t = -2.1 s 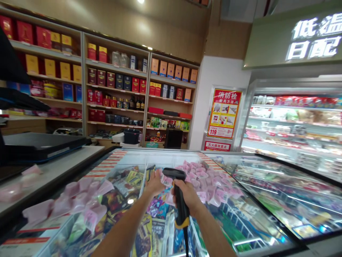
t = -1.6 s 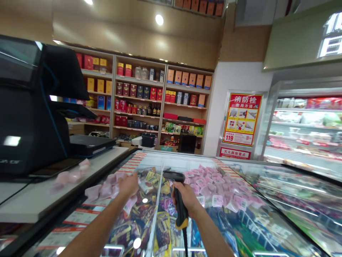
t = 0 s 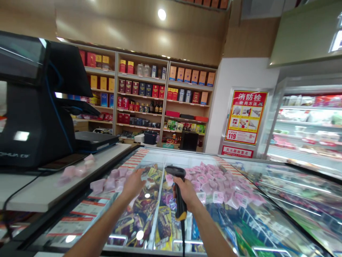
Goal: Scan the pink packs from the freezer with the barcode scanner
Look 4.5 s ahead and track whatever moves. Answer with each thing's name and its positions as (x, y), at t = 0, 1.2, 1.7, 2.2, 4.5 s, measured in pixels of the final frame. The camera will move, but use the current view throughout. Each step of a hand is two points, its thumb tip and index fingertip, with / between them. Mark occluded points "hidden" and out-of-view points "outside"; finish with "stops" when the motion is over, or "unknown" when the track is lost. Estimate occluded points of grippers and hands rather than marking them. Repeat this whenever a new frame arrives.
black and yellow barcode scanner: (178, 191) (175, 201) (191, 197) (179, 199) (192, 191)
small pink pack: hidden (152, 178) (176, 180) hidden hidden
left hand: (148, 178)/(146, 172) (150, 175)/(149, 174) (177, 182)/(175, 174) (143, 182)/(142, 174) (169, 172)/(166, 165)
right hand: (175, 177)/(174, 187) (170, 186)/(168, 197) (187, 181)/(183, 191) (175, 184)/(173, 196) (189, 178)/(186, 189)

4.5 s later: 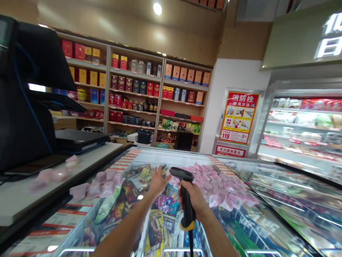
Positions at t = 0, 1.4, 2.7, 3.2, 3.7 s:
black and yellow barcode scanner: (185, 196) (178, 202) (167, 200) (174, 196) (177, 197)
small pink pack: hidden hidden (141, 173) (154, 184) (164, 184)
left hand: (162, 174)/(158, 167) (150, 176)/(149, 174) (139, 169)/(140, 169) (151, 176)/(149, 173) (163, 174)/(161, 169)
right hand: (182, 181)/(179, 193) (175, 185)/(172, 200) (163, 184)/(161, 192) (171, 181)/(168, 190) (174, 181)/(170, 191)

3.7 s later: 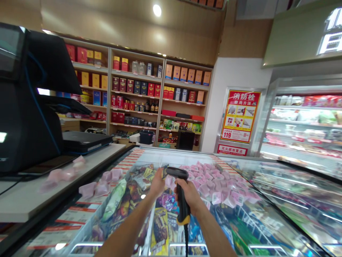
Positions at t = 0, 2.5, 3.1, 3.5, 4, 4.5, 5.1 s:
black and yellow barcode scanner: (181, 193) (184, 192) (166, 197) (172, 200) (183, 194) (168, 198) (163, 202)
small pink pack: hidden hidden (130, 179) (142, 173) (157, 180) hidden hidden
small pink pack: (87, 190) (87, 190) (87, 190) (87, 190) (87, 190) (110, 182) (133, 174)
left hand: (166, 173)/(164, 168) (160, 172)/(159, 167) (127, 170)/(126, 168) (138, 168)/(140, 167) (156, 173)/(154, 171) (108, 178)/(101, 171) (129, 177)/(131, 167)
right hand: (178, 178)/(174, 188) (181, 177)/(178, 187) (163, 182)/(161, 192) (168, 183)/(164, 189) (179, 180)/(175, 187) (164, 182)/(162, 192) (158, 184)/(156, 194)

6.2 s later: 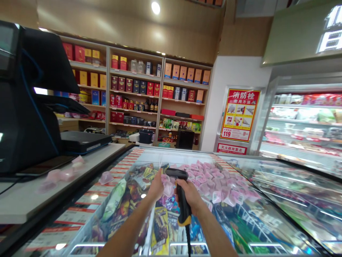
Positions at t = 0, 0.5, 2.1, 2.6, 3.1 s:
black and yellow barcode scanner: (181, 195) (172, 196) (194, 189) (185, 185) (120, 181)
small pink pack: (106, 177) hidden (174, 170) hidden hidden
left hand: (165, 177)/(164, 171) (115, 174)/(114, 170) (175, 171)/(172, 167) (170, 169)/(169, 166) (122, 166)/(129, 178)
right hand: (178, 179)/(175, 191) (169, 180)/(167, 190) (191, 175)/(188, 182) (183, 173)/(180, 179) (136, 174)/(139, 170)

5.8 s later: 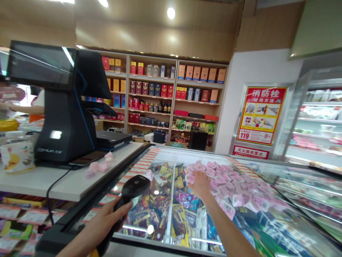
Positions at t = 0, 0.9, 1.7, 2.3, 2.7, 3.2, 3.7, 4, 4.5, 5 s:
black and yellow barcode scanner: (122, 206) (151, 198) (145, 205) (123, 197) (125, 199) (138, 198) (144, 193) (153, 195) (147, 195) (132, 190)
small pink pack: hidden (182, 172) (179, 171) (170, 175) (157, 173) (157, 173) hidden hidden hidden hidden
small pink pack: hidden hidden hidden hidden hidden hidden (188, 171) (189, 170) (182, 170) (179, 173)
left hand: (134, 202)/(127, 214) (163, 194)/(158, 202) (157, 198)/(153, 208) (137, 189)/(131, 201) (138, 190)/(132, 204) (152, 191)/(145, 205) (156, 185)/(151, 198) (166, 189)/(160, 201) (158, 188)/(153, 202) (144, 182)/(140, 197)
right hand: (191, 183)/(193, 175) (185, 178)/(184, 168) (184, 177)/(182, 167) (171, 179)/(173, 171) (168, 175)/(171, 165) (188, 179)/(187, 174) (191, 170)/(190, 169) (193, 168)/(192, 168) (187, 168)/(188, 168) (180, 172)/(181, 168)

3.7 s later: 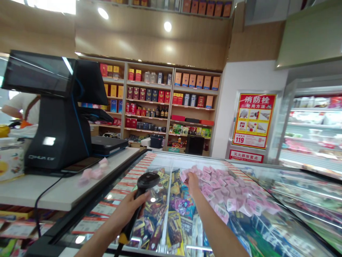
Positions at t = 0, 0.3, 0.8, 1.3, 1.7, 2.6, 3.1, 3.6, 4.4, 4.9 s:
black and yellow barcode scanner: (138, 199) (147, 201) (141, 201) (126, 196) (119, 200) (142, 204) (141, 202) (118, 201) (142, 203) (144, 203)
small pink pack: (184, 176) (184, 175) (178, 175) (174, 178) (151, 180) hidden hidden hidden hidden hidden
small pink pack: hidden hidden hidden hidden hidden (181, 175) (177, 177) (154, 181) hidden hidden
left hand: (150, 190)/(145, 203) (160, 195)/(153, 206) (152, 194)/(147, 208) (138, 187)/(134, 203) (132, 192)/(128, 203) (154, 196)/(147, 209) (153, 195)/(147, 209) (131, 191)/(125, 207) (153, 196)/(147, 209) (156, 197)/(148, 211)
right hand: (187, 175)/(186, 174) (188, 173)/(188, 173) (182, 173)/(183, 173) (175, 177)/(177, 173) (156, 182)/(156, 172) (185, 180)/(182, 169) (181, 183)/(177, 171) (155, 185)/(154, 178) (190, 181)/(189, 177) (186, 172)/(184, 173)

